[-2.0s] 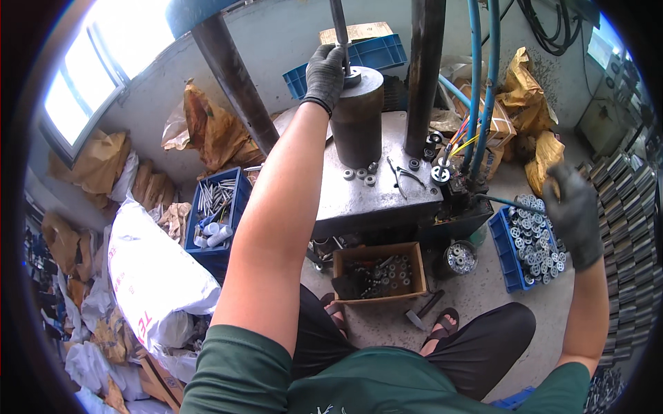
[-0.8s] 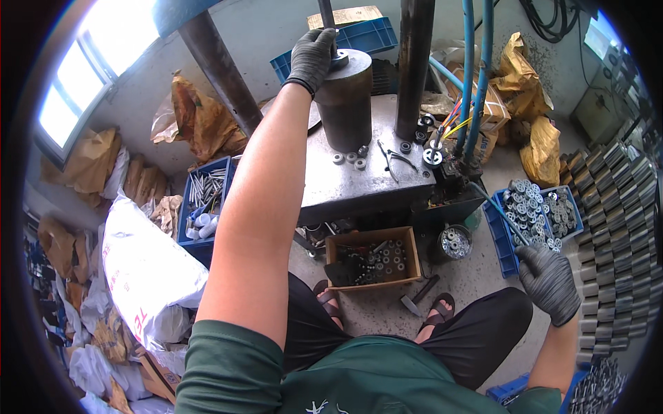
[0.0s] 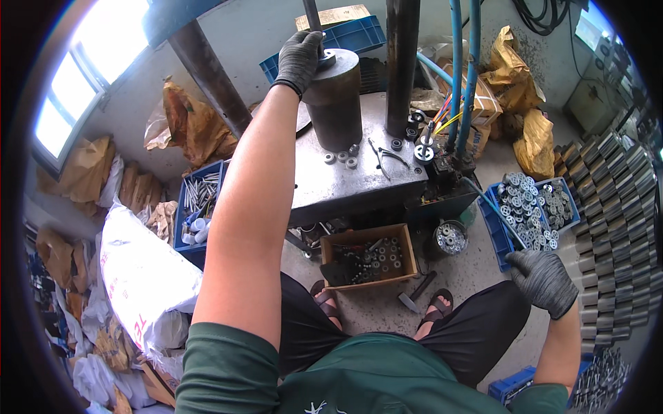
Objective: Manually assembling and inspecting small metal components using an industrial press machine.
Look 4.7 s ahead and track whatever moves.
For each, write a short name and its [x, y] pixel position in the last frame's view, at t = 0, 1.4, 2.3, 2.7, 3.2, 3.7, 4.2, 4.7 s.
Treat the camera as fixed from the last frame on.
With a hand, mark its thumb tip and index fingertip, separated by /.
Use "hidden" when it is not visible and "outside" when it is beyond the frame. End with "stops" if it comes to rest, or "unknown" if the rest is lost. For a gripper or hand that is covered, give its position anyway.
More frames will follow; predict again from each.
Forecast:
blue press lever with ball knob: [497, 214] [512, 154] [515, 205] stops
steel sleeve tube: [312, 14] [337, 111] [366, 177] stops
steel shaft with fitted rotor: [322, 56] [376, 151] [391, 241] [396, 229] [388, 230] [368, 226] [250, 171] [254, 170]
left hand: [320, 32]/[324, 41] [378, 149]/[379, 131] [388, 218]/[395, 222] [403, 239]/[402, 216] [395, 239]/[394, 218] [357, 206]/[368, 211] [234, 168]/[240, 166] [235, 173]/[239, 174]
right hand: [517, 268]/[512, 259] [521, 85]/[531, 83] [422, 243]/[410, 242] [422, 246]/[403, 234] [417, 234]/[394, 243] [403, 241]/[386, 235] [406, 252]/[393, 250] [409, 251]/[395, 249]

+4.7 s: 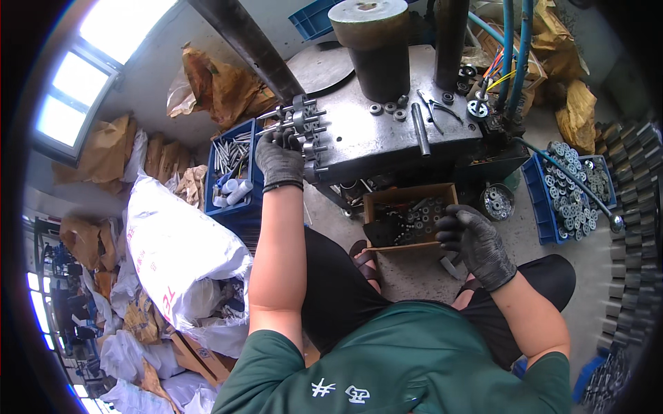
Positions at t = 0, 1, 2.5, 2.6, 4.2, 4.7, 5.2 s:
small steel bearing ring: [400, 115] [390, 128] [465, 211] [465, 210] hidden hidden hidden
left hand: [269, 128]/[273, 129] [395, 151]/[396, 140] [454, 209]/[461, 196] [454, 206]/[461, 196] [269, 263]/[262, 262] [270, 259]/[262, 254] [284, 267]/[287, 265]
right hand: [465, 213]/[449, 209] [449, 203]/[440, 206] [463, 228]/[474, 199] [464, 229]/[475, 199] [498, 220]/[494, 215] [496, 219]/[487, 214] [499, 219]/[488, 212]

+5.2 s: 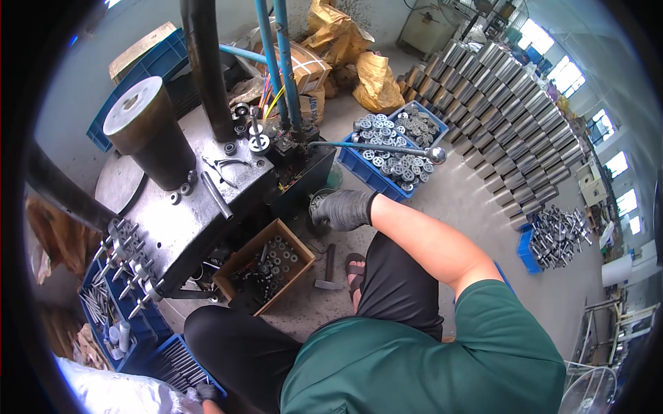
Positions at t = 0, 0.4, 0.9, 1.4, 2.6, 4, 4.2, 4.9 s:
small steel bearing ring: hidden hidden [253, 177] [266, 186] [273, 197] [241, 134] hidden hidden
steel shaft: hidden hidden [216, 222] [266, 208] [273, 218] [236, 143] [247, 153] hidden
left hand: [208, 379]/[209, 375] [205, 381]/[203, 381] [218, 224]/[222, 210] [270, 231]/[272, 226] [278, 237]/[278, 230] [192, 199]/[187, 200] [186, 208]/[177, 208] [192, 222]/[185, 219]
right hand: [331, 224]/[319, 225] [276, 209]/[265, 198] [261, 181]/[251, 170] [276, 192]/[264, 175] [278, 192]/[261, 190] [235, 130]/[230, 129] [235, 142]/[241, 140] [395, 196]/[397, 198]

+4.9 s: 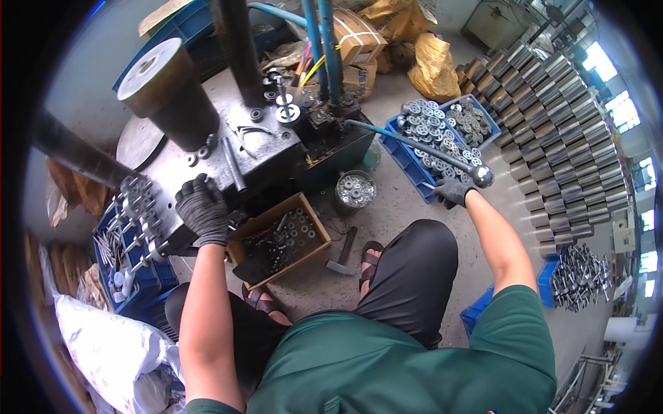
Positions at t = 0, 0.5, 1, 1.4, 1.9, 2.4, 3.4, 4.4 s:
small steel bearing ring: hidden hidden hidden hidden hidden hidden [285, 208] [277, 171]
steel shaft: hidden hidden hidden hidden hidden hidden [289, 214] [283, 177]
round perforated metal rotor: hidden hidden hidden hidden [422, 206] [363, 174] [300, 164] [155, 50]
left hand: [209, 182]/[204, 177] [209, 185]/[202, 177] [209, 185]/[203, 177] [203, 189]/[198, 182] [208, 183]/[205, 180] [260, 218]/[262, 207] [308, 232]/[307, 220] [284, 181]/[278, 171]
right hand: [433, 192]/[435, 194] [449, 171]/[449, 165] [431, 159]/[436, 159] [428, 162]/[435, 159] [414, 210]/[424, 197] [367, 202]/[362, 161] [300, 172]/[307, 143] [165, 45]/[174, 27]

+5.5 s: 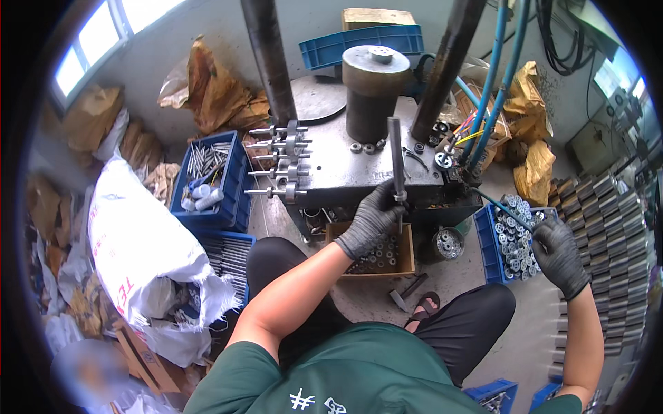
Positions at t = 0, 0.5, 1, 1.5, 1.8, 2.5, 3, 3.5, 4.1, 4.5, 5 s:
blue press lever with ball knob: [512, 214] [516, 172] [510, 167] [505, 202] [500, 209] [494, 230] [497, 229] [498, 226] [519, 182] [499, 209] [497, 218]
steel sleeve tube: [396, 152] [300, 2] outside [376, 6] [378, 8] outside outside outside [382, 0] [372, 4] [373, 5]
small steel bearing ring: [400, 197] [343, 26] [364, 14] [368, 18] [371, 20] [376, 26] [377, 21] [377, 27] hidden hidden hidden
steel shaft: [400, 207] [360, 39] [366, 28] [375, 37] [378, 34] [376, 30] [378, 28] [377, 34] [381, 38] [372, 39] [373, 40]
left hand: [404, 208]/[400, 181] [360, 32]/[347, 23] [371, 19]/[362, 8] [378, 21]/[376, 13] [386, 35]/[379, 24] [381, 32]/[377, 35] [384, 33]/[379, 34] [382, 33]/[379, 35] [393, 31]/[383, 32] [365, 21]/[369, 24] [367, 22]/[373, 30]
right hand: [537, 243]/[538, 240] [537, 109]/[545, 106] [539, 117]/[539, 113] [534, 206]/[537, 189] [522, 246]/[516, 228] [505, 279]/[509, 281] [505, 278]/[511, 280] [514, 272]/[514, 269] [559, 137]/[562, 121] [525, 244]/[522, 229] [519, 266]/[514, 250]

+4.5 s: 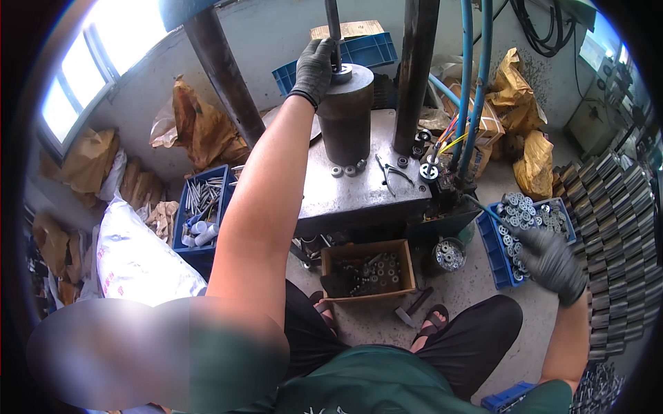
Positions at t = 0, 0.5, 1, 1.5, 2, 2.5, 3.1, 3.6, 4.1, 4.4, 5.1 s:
blue press lever with ball knob: [495, 215] [494, 225] [499, 232] [496, 230] [497, 227] [511, 183] [502, 169] [516, 181] [496, 217] [517, 225] [517, 225]
steel sleeve tube: [333, 20] [334, 21] [335, 23] [336, 25] [336, 25] [336, 24] [341, 38] [379, 187] [370, 188] [375, 190] [375, 190]
small steel bearing ring: hidden hidden hidden hidden hidden hidden hidden [385, 226] [384, 225] [398, 251] [381, 243]
steel shaft: [338, 57] [340, 57] [341, 58] [342, 59] [342, 59] [344, 59] [370, 157] [387, 239] [387, 236] [398, 251] [379, 241]
round perforated metal rotor: [341, 73] [341, 73] [341, 73] [341, 73] [341, 73] [349, 74] [356, 76] [390, 249] [389, 248] [405, 274] [390, 250]
left hand: [327, 40]/[333, 42] [329, 40]/[338, 46] [339, 43]/[342, 51] [339, 47]/[343, 53] [338, 47]/[343, 51] [347, 46]/[348, 48] [351, 62]/[348, 54] [381, 204]/[391, 222] [380, 207]/[386, 220] [405, 245]/[407, 245] [390, 251]/[389, 228]
right hand: [524, 252]/[519, 235] [519, 276]/[513, 259] [517, 281]/[512, 271] [515, 285]/[511, 275] [521, 273]/[516, 261] [548, 123]/[547, 115] [529, 92]/[532, 90] [541, 122]/[541, 121] [527, 229]/[529, 211] [450, 247]/[441, 241] [402, 251]/[385, 260]

